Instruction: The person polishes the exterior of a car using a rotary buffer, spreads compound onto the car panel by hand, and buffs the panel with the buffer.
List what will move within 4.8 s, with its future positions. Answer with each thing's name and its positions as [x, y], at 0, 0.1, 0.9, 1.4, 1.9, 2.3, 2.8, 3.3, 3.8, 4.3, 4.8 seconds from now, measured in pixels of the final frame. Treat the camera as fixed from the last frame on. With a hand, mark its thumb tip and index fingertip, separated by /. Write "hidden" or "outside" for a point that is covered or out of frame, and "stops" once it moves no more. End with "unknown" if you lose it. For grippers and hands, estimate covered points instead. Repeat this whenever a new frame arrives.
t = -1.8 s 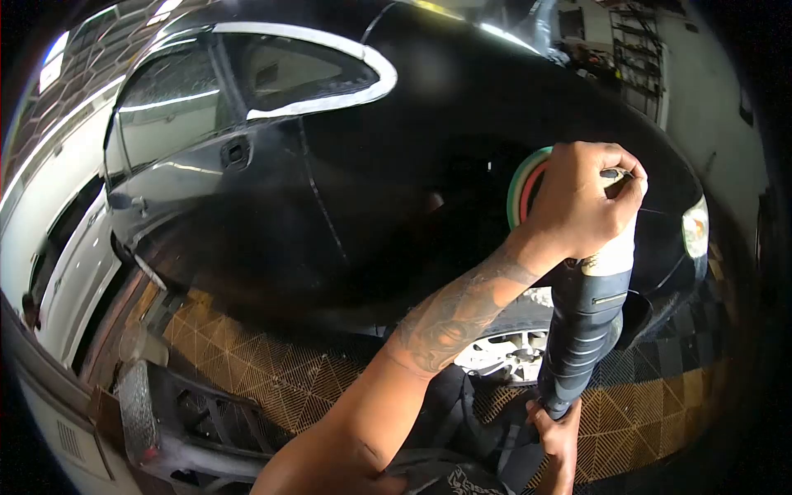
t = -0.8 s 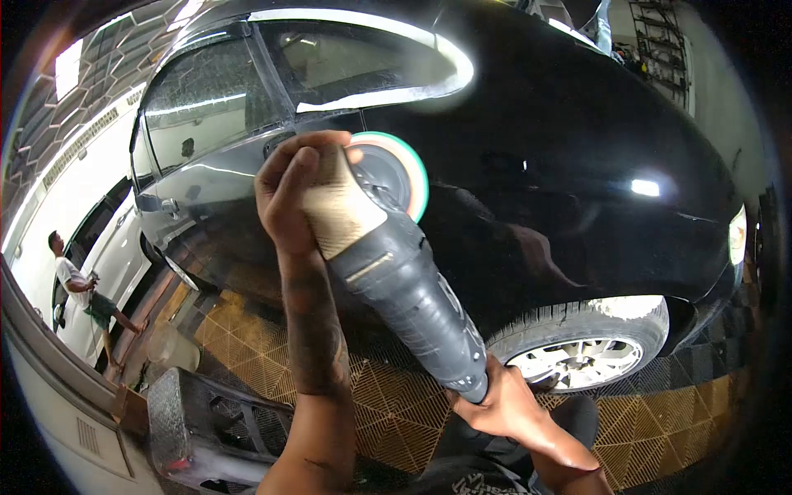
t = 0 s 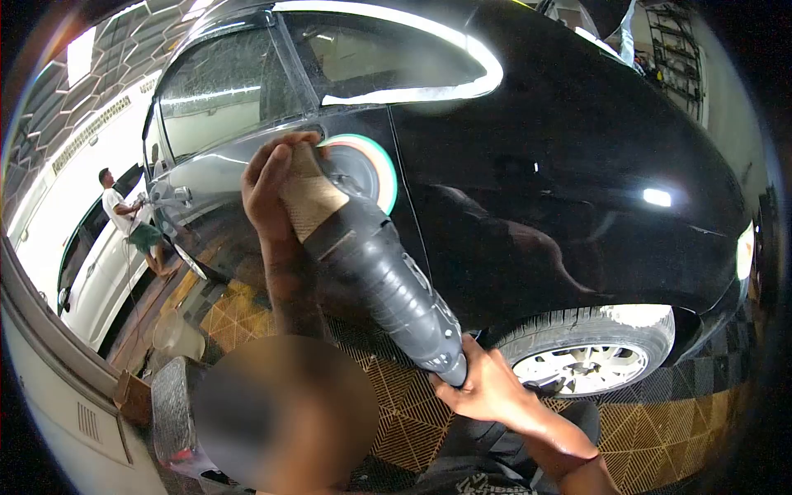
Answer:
rotary buffer with green pad: [354, 241] [345, 241] [356, 200] [357, 219] [361, 232] [373, 231] [460, 257] [496, 260] [544, 273] [673, 315] [650, 328]
left hand: [278, 145]/[300, 131] [269, 152]/[289, 137] [295, 73]/[314, 67] [287, 100]/[310, 89] [294, 113]/[318, 106] [299, 118]/[328, 105] [416, 117]/[435, 110] [454, 113]/[466, 105] [541, 120]/[525, 110] [724, 216]/[721, 210] [695, 211]/[692, 210]
right hand: [439, 381]/[457, 349] [435, 377]/[450, 345] [422, 357]/[435, 328] [426, 367]/[442, 337] [434, 376]/[449, 344] [444, 390]/[465, 359] [485, 413]/[508, 385] [508, 417]/[527, 385] [528, 429]/[547, 403] [609, 428]/[625, 411] [582, 428]/[599, 405]

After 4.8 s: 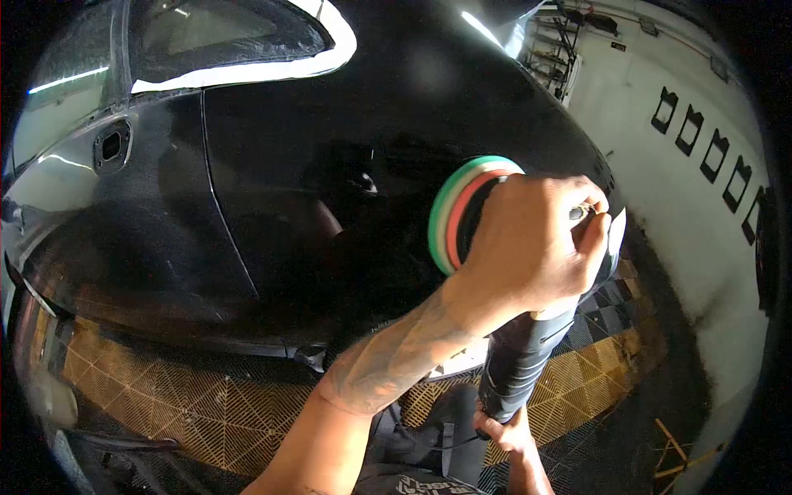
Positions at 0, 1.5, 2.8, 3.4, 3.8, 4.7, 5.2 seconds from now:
rotary buffer with green pad: [532, 324] [505, 300] [479, 299] [551, 274] [557, 283] [473, 289] [571, 291]
left hand: [596, 216]/[593, 215] [593, 201]/[590, 187] [538, 166]/[539, 153] [634, 185]/[620, 180] [621, 183]/[614, 177] [496, 371]/[507, 316] [576, 355]/[578, 330]
right hand: [476, 419]/[485, 393] [473, 415]/[474, 394] [463, 412]/[466, 389] [458, 424]/[456, 406] [500, 410]/[504, 387] [464, 414]/[469, 389] [509, 416]/[520, 392]

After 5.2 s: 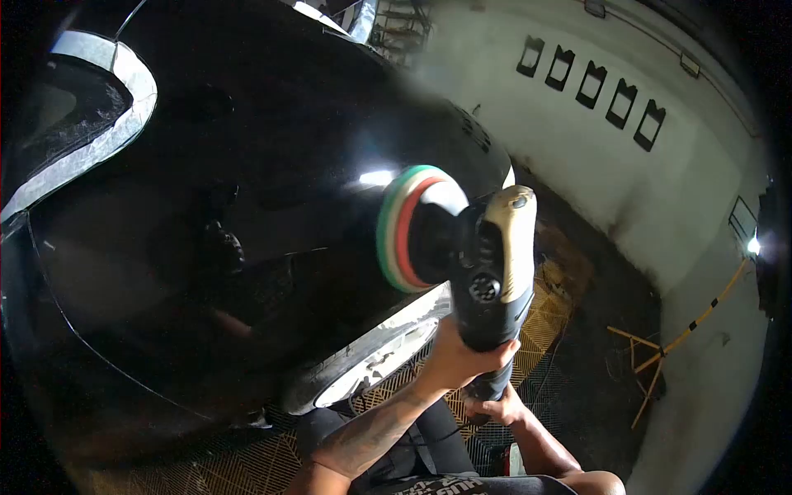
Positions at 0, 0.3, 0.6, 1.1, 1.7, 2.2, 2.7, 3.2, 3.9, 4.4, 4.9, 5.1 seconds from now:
rotary buffer with green pad: [483, 275] [462, 289] [348, 333] [480, 264] [437, 285] [450, 281] [495, 271] [434, 287] [510, 271] [293, 368] [321, 373] [437, 314]
left hand: [513, 344]/[505, 318] [502, 353]/[495, 330] [436, 409]/[418, 337] [514, 315]/[507, 290] [484, 346]/[469, 316] [503, 334]/[489, 300] [525, 303]/[516, 289] [493, 342]/[481, 303] [570, 228]/[581, 184] [189, 122]/[234, 84] [159, 135]/[200, 95] [412, 115]/[421, 100]
right hand: [468, 408]/[467, 380] [455, 416]/[450, 386] [430, 447]/[414, 423] [492, 389]/[472, 386] [462, 423]/[442, 408] [474, 408]/[457, 390] [496, 382]/[475, 389] [470, 410]/[454, 389] [484, 389]/[467, 391] [394, 475]/[375, 432] [421, 470]/[395, 428] [462, 435]/[451, 362]

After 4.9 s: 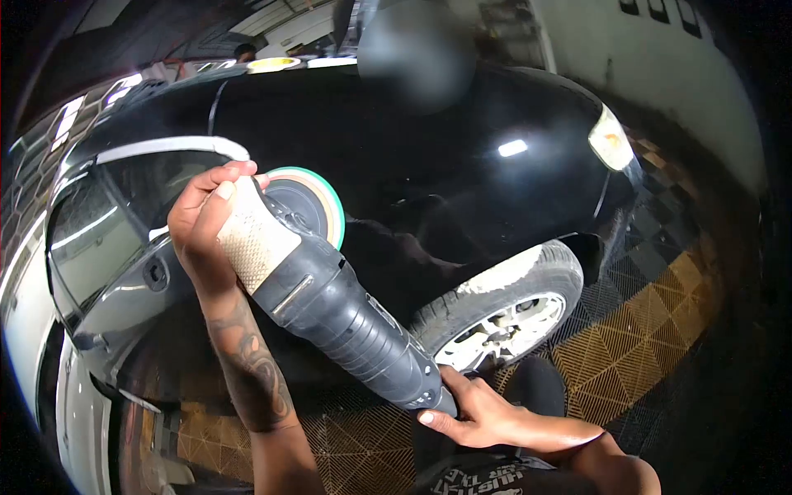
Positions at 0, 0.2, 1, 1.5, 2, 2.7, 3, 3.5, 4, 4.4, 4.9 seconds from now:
rotary buffer with green pad: [312, 285] [392, 256] [508, 228] [568, 208] [604, 190] [622, 186] [607, 184] [614, 185] [582, 185] [540, 194] [440, 227]
left hand: [222, 190]/[237, 169] [313, 139]/[330, 121] [467, 102]/[477, 93] [552, 92]/[557, 90] [611, 97]/[609, 101] [630, 101]/[629, 105] [606, 89]/[606, 94] [620, 96]/[620, 101] [588, 83]/[588, 89] [536, 71]/[542, 75] [410, 88]/[428, 84]
right hand: [421, 416]/[429, 377] [474, 399]/[493, 325] [533, 374]/[549, 307] [563, 358]/[588, 298] [574, 339]/[593, 288] [602, 313]/[614, 273] [585, 330]/[606, 280] [597, 320]/[618, 274] [556, 345]/[584, 289] [522, 367]/[555, 301] [457, 403]/[497, 326]

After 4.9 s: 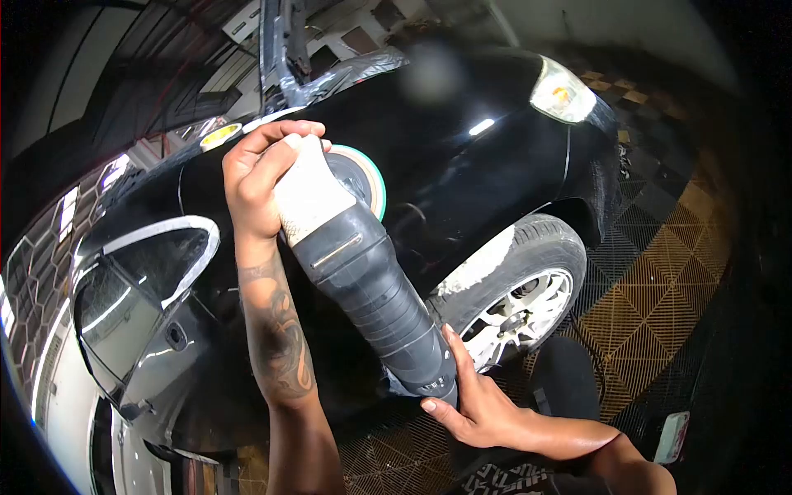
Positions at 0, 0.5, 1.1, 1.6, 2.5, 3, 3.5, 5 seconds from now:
rotary buffer with green pad: [349, 251] [267, 328] [381, 235] [298, 293] [289, 323] [462, 198] [441, 295] [425, 378]
left hand: [288, 141]/[307, 128] [188, 261]/[196, 243] [294, 148]/[311, 133] [216, 224]/[230, 208] [201, 261]/[207, 244] [412, 89]/[417, 83] [351, 219]/[356, 194] [426, 436]/[468, 371]
right hand: [426, 406]/[456, 326] [379, 431]/[385, 357] [487, 373]/[505, 300] [412, 421]/[430, 330] [406, 413]/[420, 344] [525, 342]/[536, 329] [520, 412]/[530, 356] [656, 427]/[670, 426]

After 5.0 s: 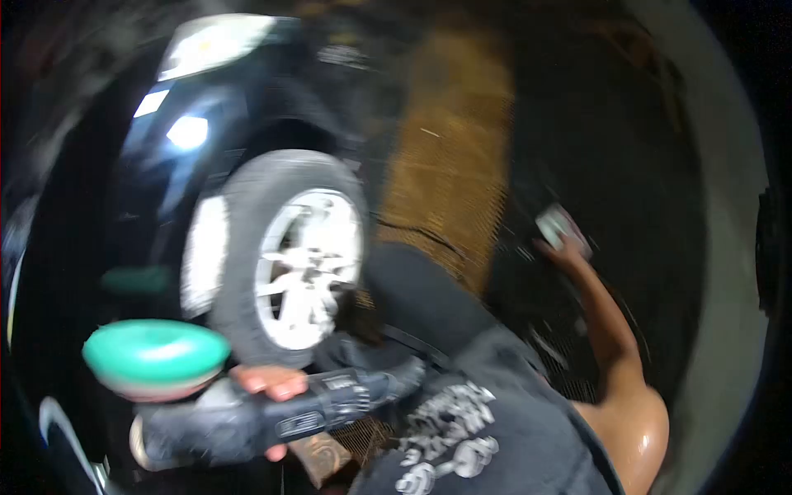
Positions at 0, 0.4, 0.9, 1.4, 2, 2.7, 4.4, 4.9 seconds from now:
rotary buffer with green pad: [229, 415] [201, 461] [367, 369] [378, 364] [380, 365] [382, 375] [390, 365] [387, 362]
left hand: [292, 456]/[257, 378] [264, 487]/[216, 427] [393, 412]/[363, 391] [403, 344]/[409, 343] [401, 405]/[365, 387] [402, 410]/[369, 396] [403, 401]/[377, 393] [399, 403]/[368, 385]
right hand: [536, 246]/[552, 234] [561, 274]/[570, 265] [560, 270]/[565, 262] [525, 187]/[516, 182] [153, 311]/[138, 228] [227, 248]/[185, 186] [548, 204]/[545, 201] [153, 232]/[168, 154]

